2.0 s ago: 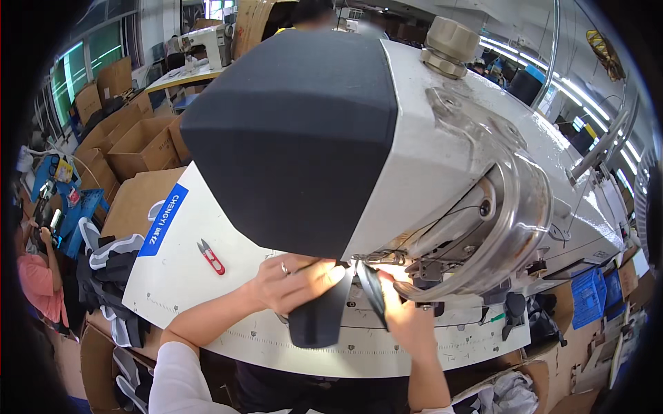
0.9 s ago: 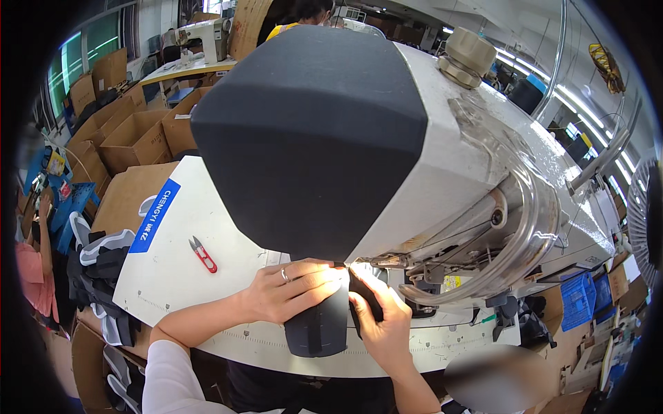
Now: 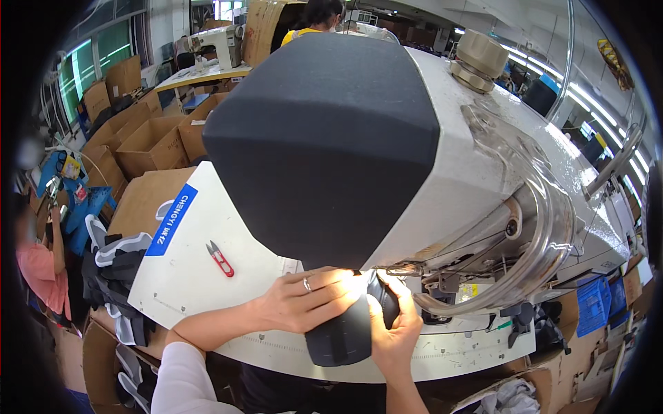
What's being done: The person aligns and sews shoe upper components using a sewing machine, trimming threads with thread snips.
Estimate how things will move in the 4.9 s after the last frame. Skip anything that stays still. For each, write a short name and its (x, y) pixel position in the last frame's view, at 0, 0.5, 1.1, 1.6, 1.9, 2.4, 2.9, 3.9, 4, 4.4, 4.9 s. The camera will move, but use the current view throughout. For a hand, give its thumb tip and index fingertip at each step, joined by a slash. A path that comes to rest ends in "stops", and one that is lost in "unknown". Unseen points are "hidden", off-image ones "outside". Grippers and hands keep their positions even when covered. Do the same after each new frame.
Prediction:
black and grey shoe upper: (346, 325) (344, 327) (346, 320) (353, 313) (355, 307) (362, 294) (370, 290) (362, 284) (362, 284) (359, 283) (348, 286)
left hand: (337, 306)/(350, 293) (335, 304)/(349, 295) (335, 315)/(351, 299) (332, 308)/(351, 295) (330, 309)/(349, 295) (329, 297)/(347, 291) (329, 293)/(348, 286) (326, 285)/(347, 284) (326, 287)/(347, 287) (327, 285)/(346, 283) (333, 275)/(350, 271)
right hand: (370, 306)/(380, 281) (367, 308)/(382, 282) (370, 298)/(386, 279) (371, 294)/(381, 279) (372, 295)/(384, 280) (373, 296)/(382, 282) (376, 304)/(397, 292) (373, 295)/(387, 298) (376, 296)/(389, 297) (367, 292)/(376, 288) (371, 293)/(382, 284)

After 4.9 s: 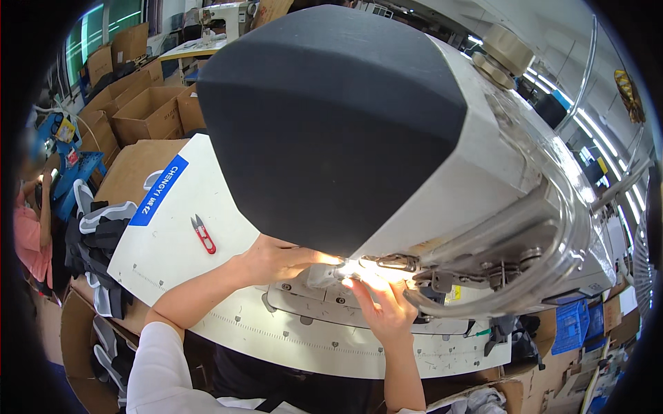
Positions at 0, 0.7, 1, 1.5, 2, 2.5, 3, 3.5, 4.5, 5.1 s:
black and grey shoe upper: (329, 275) (287, 249) (293, 282) (210, 271) (226, 317) (308, 322) (302, 318) (301, 319) (306, 316) (322, 298)
left hand: (315, 262)/(334, 259) (263, 290)/(281, 256) (276, 318)/(287, 233) (165, 231)/(177, 215) (152, 307)/(178, 284) (306, 295)/(279, 310) (306, 278)/(276, 292) (306, 273)/(278, 286) (306, 267)/(284, 250) (294, 369)/(321, 364)
right hand: (352, 284)/(364, 277) (276, 283)/(285, 272) (302, 318)/(304, 311) (353, 310)/(357, 305) (305, 288)/(299, 295) (363, 292)/(368, 288) (356, 292)/(359, 284) (356, 287)/(359, 276) (368, 296)/(371, 284) (363, 320)/(350, 315)

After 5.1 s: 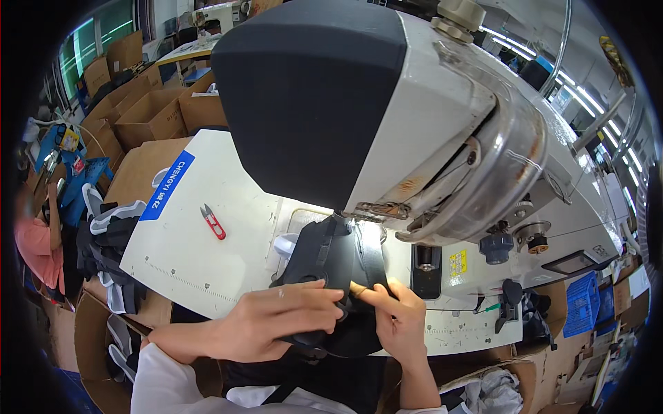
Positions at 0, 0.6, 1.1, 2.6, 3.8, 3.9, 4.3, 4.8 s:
black and grey shoe upper: (331, 271) (331, 264) (335, 265) (363, 270) (362, 271) (349, 271) (344, 267) (336, 261)
left hand: (305, 343)/(331, 335) (317, 318)/(333, 307) (318, 299)/(336, 298) (309, 278)/(342, 269) (313, 257)/(333, 240) (308, 252)/(319, 232) (255, 171)/(259, 157) (321, 264)/(333, 260)
right hand: (373, 294)/(360, 288) (384, 279)/(359, 268) (371, 279)/(366, 270) unknown

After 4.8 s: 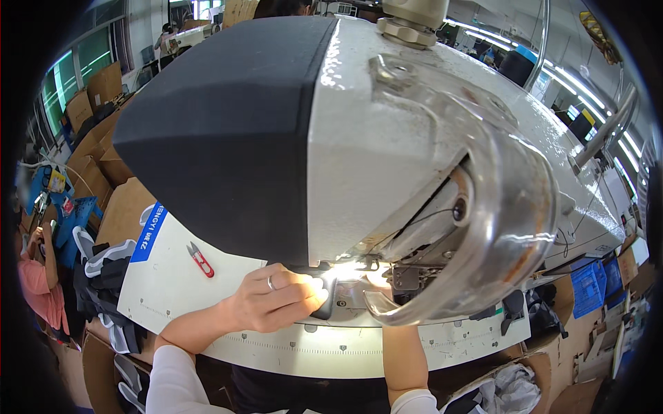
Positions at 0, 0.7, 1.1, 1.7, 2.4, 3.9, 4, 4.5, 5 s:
black and grey shoe upper: (321, 295) (322, 295) (326, 294) (324, 294) (247, 236) (298, 323) (298, 324) (297, 322) (302, 317)
left hand: (307, 299)/(318, 295) (309, 300)/(314, 299) (313, 294)/(313, 294) (309, 293)/(311, 293) (224, 214)/(230, 180) (310, 246)/(314, 234) (310, 245)/(314, 233) (309, 245)/(311, 221) (317, 238)/(316, 207)

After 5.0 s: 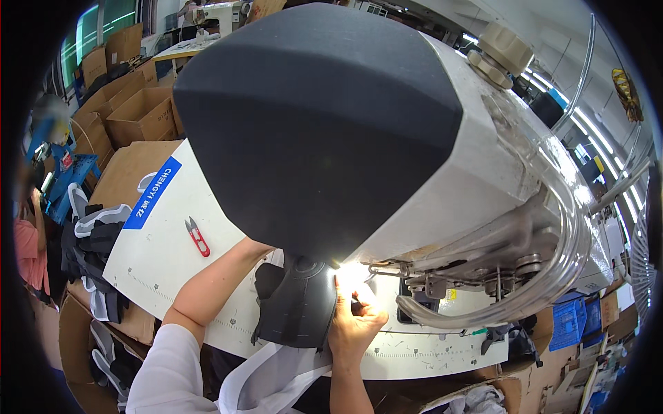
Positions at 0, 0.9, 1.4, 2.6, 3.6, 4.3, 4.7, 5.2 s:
black and grey shoe upper: (296, 310) (307, 309) (287, 309) (428, 375) hidden hidden hidden hidden
black and grey shoe upper: (98, 227) (98, 227) (98, 227) (98, 227) (98, 227) (93, 186) (198, 247) (237, 287)
red thread snips: (198, 237) (198, 262) (211, 315) (204, 242) (202, 252) stops
left hand: (322, 233)/(325, 202) (198, 291)/(195, 272) (212, 323)/(207, 308) (204, 261)/(199, 238) (134, 263)/(117, 246) (105, 180)/(99, 164) (220, 320)/(200, 297) (229, 269)/(263, 253)
right hand: (339, 286)/(336, 290) (324, 317)/(345, 288) (280, 341)/(278, 338) (423, 408)/(435, 390) (421, 384)/(429, 383) (336, 345)/(334, 323) (284, 218)/(258, 216) (342, 268)/(318, 276)

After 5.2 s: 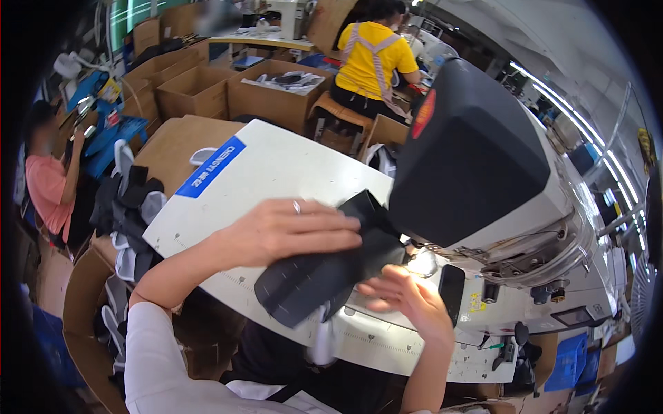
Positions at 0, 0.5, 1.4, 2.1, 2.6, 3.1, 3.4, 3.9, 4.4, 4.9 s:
black and grey shoe upper: (326, 267) (356, 242) (383, 283) (391, 270) (400, 298) (399, 296) (399, 294) (403, 300) (404, 299) (406, 292)
left hand: (315, 250)/(354, 240) (363, 201)/(374, 179) (372, 263)/(394, 256) (375, 278)/(398, 258) (374, 283)/(391, 274) (370, 282)/(393, 271) (371, 281)/(392, 268) (374, 285)/(398, 275) (372, 292)/(393, 285) (370, 280)/(390, 279)
right hand: (407, 267)/(380, 272) (432, 231)/(425, 230) (421, 277)/(425, 272) (422, 305)/(417, 285) (399, 293)/(429, 278) (397, 288)/(429, 274) (401, 286)/(418, 279) (403, 288)/(424, 278) (405, 288)/(427, 276) (404, 291)/(432, 274)

